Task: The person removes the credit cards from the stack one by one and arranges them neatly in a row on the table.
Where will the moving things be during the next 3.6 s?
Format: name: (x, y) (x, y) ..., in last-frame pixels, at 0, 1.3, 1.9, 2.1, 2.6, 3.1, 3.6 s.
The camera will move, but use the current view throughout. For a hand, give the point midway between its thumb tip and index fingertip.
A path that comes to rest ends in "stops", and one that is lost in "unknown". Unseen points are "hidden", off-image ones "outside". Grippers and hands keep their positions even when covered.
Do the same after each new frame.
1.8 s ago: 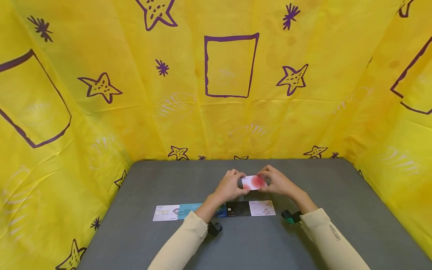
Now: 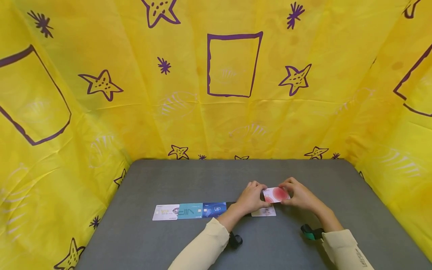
white and red credit card: (276, 195) (286, 204) (286, 207) stops
left hand: (267, 199) (278, 209) stops
right hand: (279, 197) (289, 208) (289, 211) (289, 211) stops

